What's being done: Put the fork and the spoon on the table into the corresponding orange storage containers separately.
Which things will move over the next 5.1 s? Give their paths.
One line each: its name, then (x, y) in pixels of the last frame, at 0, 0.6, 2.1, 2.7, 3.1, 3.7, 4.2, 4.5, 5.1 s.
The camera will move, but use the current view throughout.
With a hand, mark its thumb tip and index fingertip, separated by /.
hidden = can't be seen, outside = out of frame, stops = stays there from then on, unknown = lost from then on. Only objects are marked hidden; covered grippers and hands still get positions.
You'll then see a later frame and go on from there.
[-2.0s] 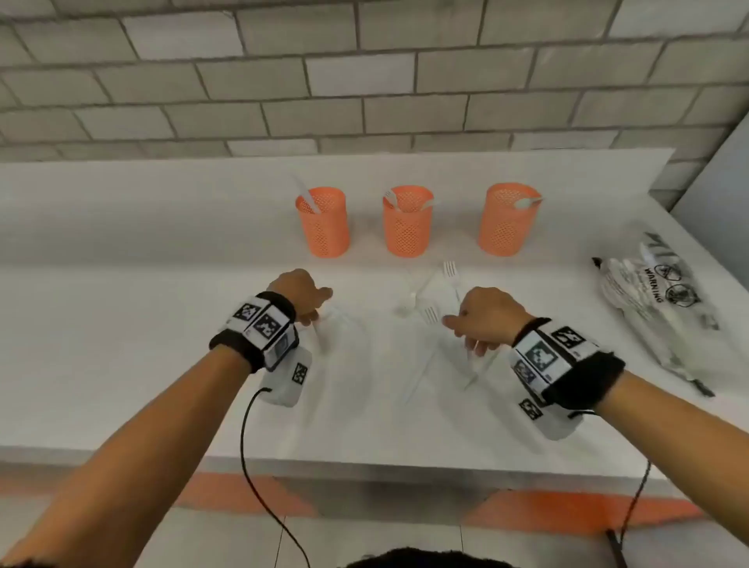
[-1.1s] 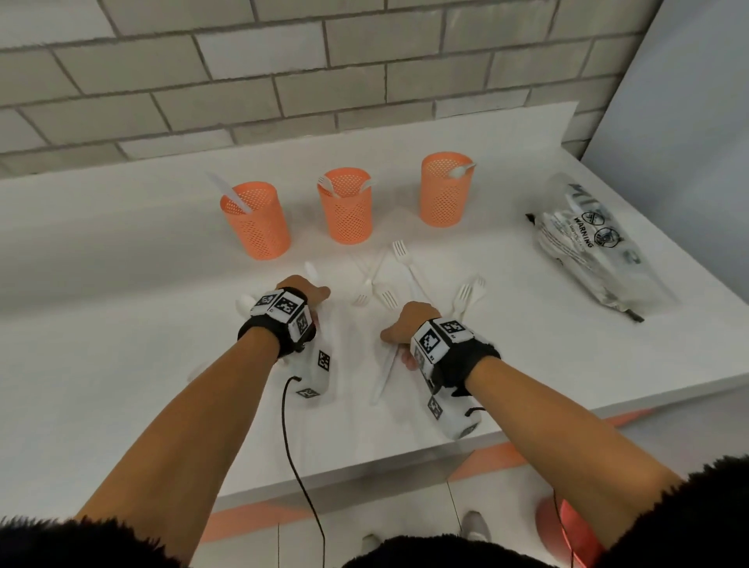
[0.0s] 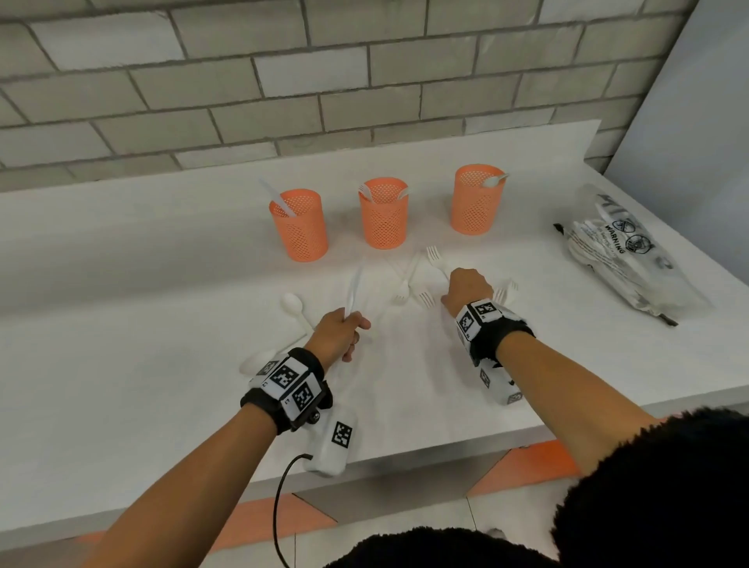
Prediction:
white plastic fork: (439, 262) (439, 262) (434, 259) (453, 236) (462, 266) (405, 302) (408, 308) (423, 237) (572, 275)
white plastic fork: (417, 288) (417, 288) (417, 288) (417, 288) (417, 288) (411, 306) (405, 313) (433, 221) hidden
white plastic fork: (406, 281) (406, 281) (406, 281) (406, 281) (411, 286) (339, 286) (348, 278) (377, 248) hidden
white plastic fork: (500, 296) (500, 296) (500, 296) (500, 296) (500, 296) (500, 296) (500, 296) (500, 296) (523, 298)
white plastic knife: (352, 295) (381, 287) (283, 164) (284, 196) stops
left hand: (356, 312)/(365, 327) (395, 304)/(396, 311) (292, 153)/(294, 165) (387, 262)/(410, 255) (404, 276)/(415, 274) (328, 288)/(335, 280) (342, 286)/(339, 278) (367, 269)/(363, 262) (502, 312)/(476, 309)
right hand: (450, 294)/(455, 289) (442, 306)/(450, 310) (444, 280)/(454, 283) (459, 253)/(466, 250) (474, 268)/(479, 268) (417, 283)/(408, 283) (420, 293)/(409, 286) (439, 240)/(439, 233) (552, 289)/(555, 301)

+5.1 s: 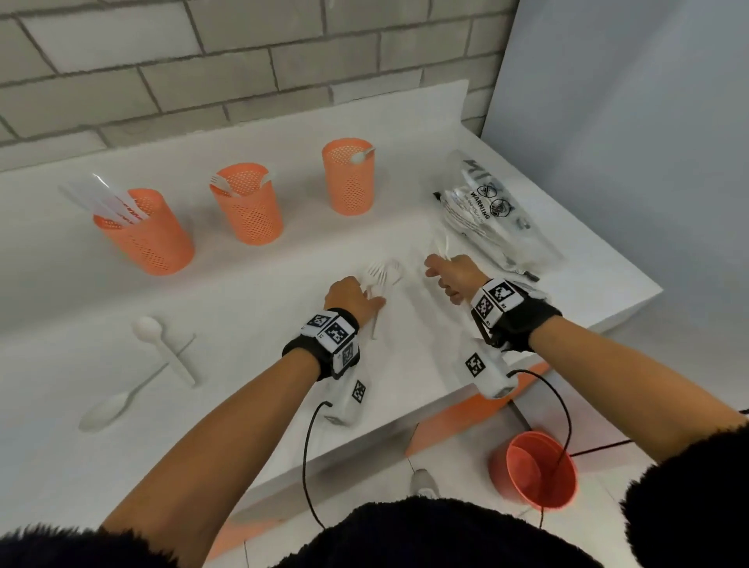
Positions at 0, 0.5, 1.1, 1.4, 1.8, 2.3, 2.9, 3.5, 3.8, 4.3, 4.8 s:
white plastic spoon: (132, 390) (132, 390) (132, 390) (132, 390) (132, 390) (132, 390) (148, 371) (153, 366) (158, 361) (156, 360) (142, 374)
white plastic fork: (440, 249) (389, 262) (343, 247) (342, 248) (292, 200) (210, 93) (211, 73) (202, 115) (222, 133) (223, 175) (223, 175)
white plastic fork: (377, 290) (348, 286) (327, 265) hidden hidden hidden hidden hidden hidden hidden hidden
white plastic spoon: (391, 279) (373, 262) (347, 240) (347, 242) (302, 188) (227, 83) (231, 63) (212, 108) (230, 125) hidden hidden
left hand: (384, 296)/(361, 296) (346, 292)/(331, 294) (321, 263)/(326, 279) (318, 274)/(316, 276) (280, 272)/(271, 252) (156, 349)/(161, 352) (130, 380)/(133, 378) (134, 377)/(133, 377) (140, 373)/(139, 373) (128, 365)/(129, 363) (131, 389)/(133, 394)
right hand: (426, 265)/(429, 277) (377, 285)/(395, 283) (329, 268)/(310, 277) (316, 268)/(301, 282) (285, 227)/(276, 222) (190, 98)/(205, 119) (194, 79)/(203, 101) (182, 127)/(206, 149) (206, 151)/(225, 161) (196, 149)/(212, 123) (164, 361)/(192, 316)

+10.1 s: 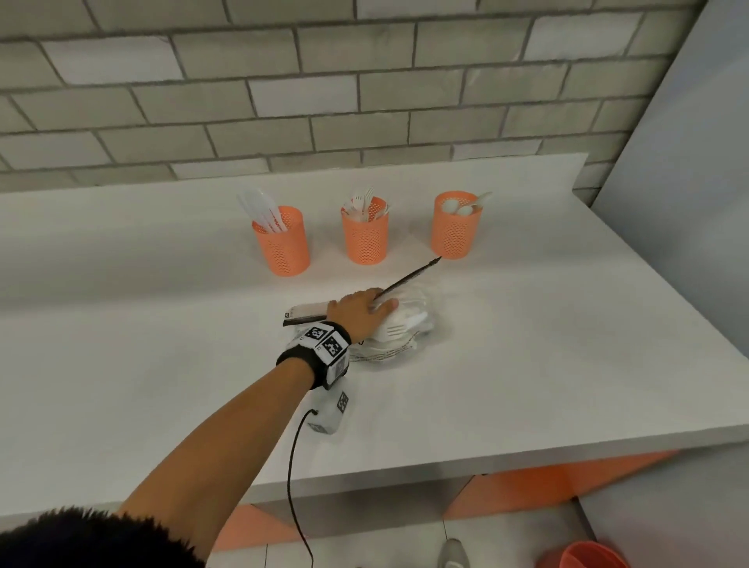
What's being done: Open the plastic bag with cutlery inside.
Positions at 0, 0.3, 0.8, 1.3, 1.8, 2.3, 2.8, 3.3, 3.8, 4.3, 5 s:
clear plastic zip bag of cutlery: hidden hidden hidden hidden hidden hidden (393, 279) (386, 274) (386, 277) (386, 292) (377, 318)

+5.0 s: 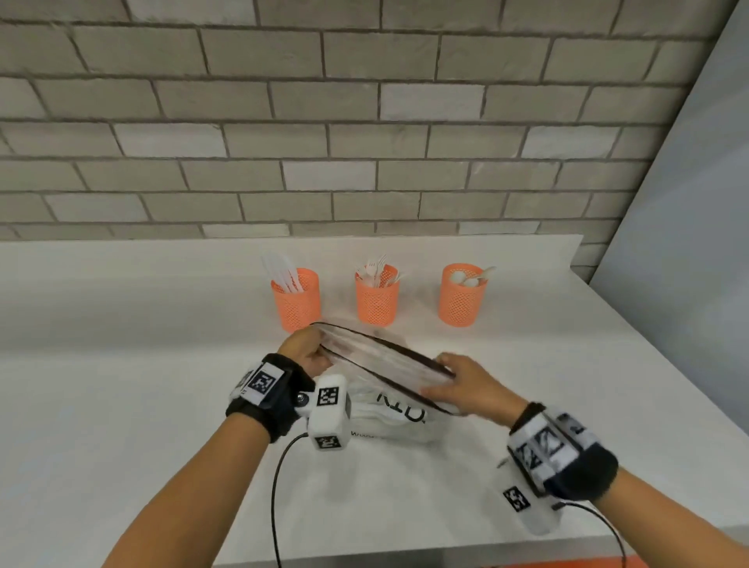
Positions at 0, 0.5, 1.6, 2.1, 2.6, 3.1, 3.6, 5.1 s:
clear plastic zip bag of cutlery: (386, 384) (408, 391) (389, 406) (388, 403) (392, 387) (394, 387) (409, 401) (396, 394)
left hand: (330, 340)/(347, 330) (379, 397)/(360, 409) (331, 365)/(337, 379) (327, 355)/(334, 379) (326, 364)/(306, 353) (329, 395)/(339, 367) (434, 385)/(413, 413) (318, 430)/(349, 403)
right hand: (415, 392)/(422, 380) (470, 339)/(470, 336) (421, 387)/(428, 398) (456, 341)/(426, 372) (429, 360)/(455, 353) (450, 370)/(446, 350) (434, 362)/(442, 352) (473, 434)/(446, 416)

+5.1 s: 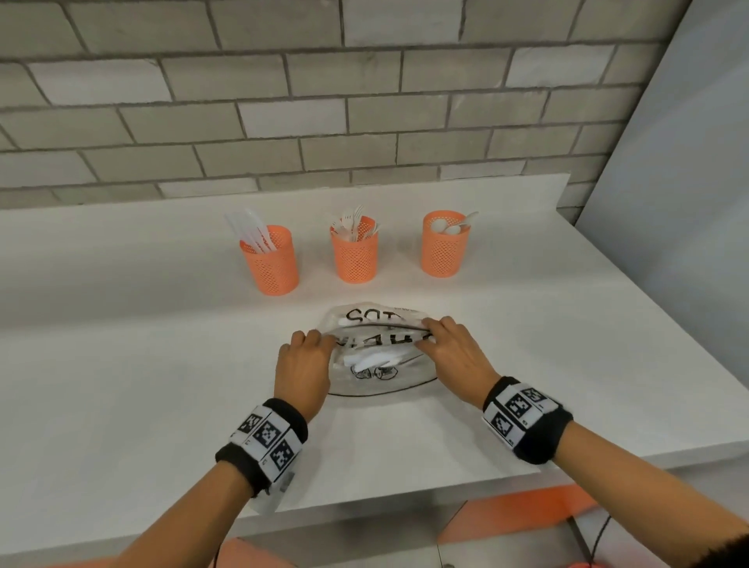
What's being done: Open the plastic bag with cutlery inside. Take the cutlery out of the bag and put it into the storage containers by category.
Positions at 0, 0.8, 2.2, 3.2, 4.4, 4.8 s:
clear plastic zip bag of cutlery: (378, 349) (387, 360) (377, 311) (373, 316) (367, 312) (368, 309)
left hand: (300, 390)/(330, 361) (358, 364)/(342, 352) (307, 324)/(336, 300) (323, 327)/(347, 282) (321, 316)/(338, 275) (324, 312)/(342, 271)
right hand: (456, 382)/(429, 367) (447, 362)/(417, 353) (443, 296)/(410, 281) (389, 325)/(372, 294) (375, 324)/(362, 301) (364, 320)/(362, 295)

